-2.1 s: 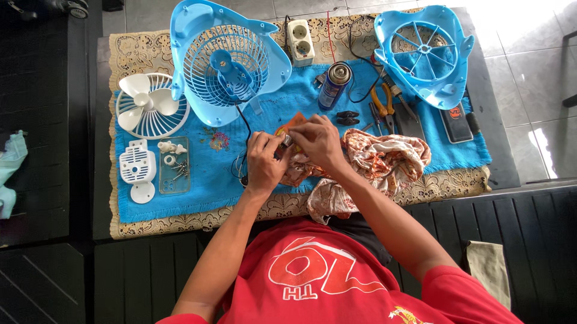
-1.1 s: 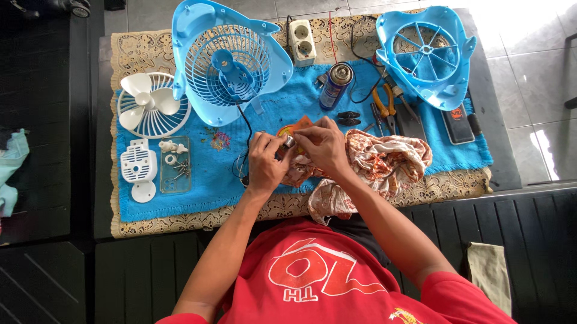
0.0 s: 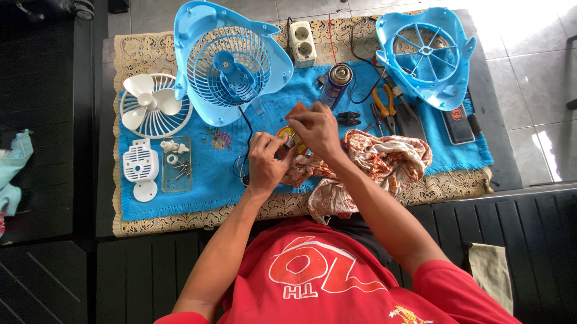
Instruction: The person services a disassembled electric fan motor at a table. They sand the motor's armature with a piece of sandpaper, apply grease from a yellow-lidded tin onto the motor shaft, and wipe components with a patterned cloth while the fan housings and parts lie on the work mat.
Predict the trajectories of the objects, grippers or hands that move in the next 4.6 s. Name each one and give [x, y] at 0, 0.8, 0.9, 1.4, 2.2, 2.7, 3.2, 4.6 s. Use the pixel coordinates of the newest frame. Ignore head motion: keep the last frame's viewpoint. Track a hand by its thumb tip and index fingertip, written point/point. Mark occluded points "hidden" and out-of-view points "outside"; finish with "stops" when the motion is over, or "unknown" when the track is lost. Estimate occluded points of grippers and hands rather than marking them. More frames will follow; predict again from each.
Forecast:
orange sandpaper piece: [297, 112] [302, 124] [304, 126] [294, 113] [301, 118] [298, 105] [300, 121] [293, 110]
right hand: [289, 122]/[293, 116] [295, 135]/[299, 130] [296, 140]/[300, 134] [286, 124]/[290, 118] [294, 129]/[298, 123] [290, 113]/[293, 107] [293, 131]/[295, 125] [285, 120]/[288, 113]

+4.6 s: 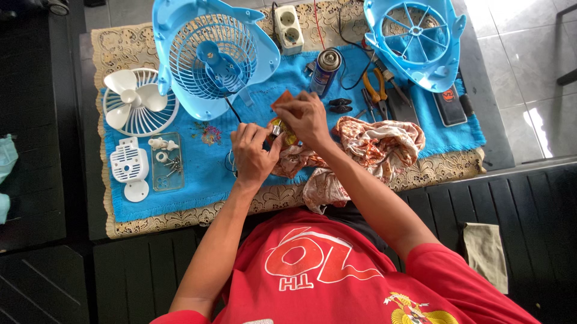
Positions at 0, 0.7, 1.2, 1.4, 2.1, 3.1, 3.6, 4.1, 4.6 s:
orange sandpaper piece: [283, 100] [278, 97] [281, 109] [275, 96] [278, 90] [305, 115] [297, 120] [285, 103] [288, 103]
right hand: [276, 111]/[278, 104] [271, 108]/[275, 103] [276, 121]/[281, 115] [269, 107]/[273, 102] [270, 100]/[275, 94] [302, 123]/[301, 118] [295, 133]/[293, 120] [281, 115]/[283, 105] [284, 113]/[285, 105]

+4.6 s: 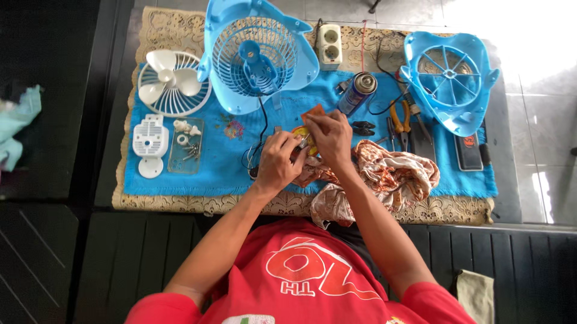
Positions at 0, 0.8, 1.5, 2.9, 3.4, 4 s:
orange sandpaper piece: [314, 113] [312, 115] [314, 120] [314, 125] [311, 109] [312, 109]
right hand: [307, 122]/[310, 115] [303, 125]/[308, 120] [305, 132]/[310, 126] [305, 138]/[310, 132] [301, 120]/[304, 113] [305, 118]/[307, 112]

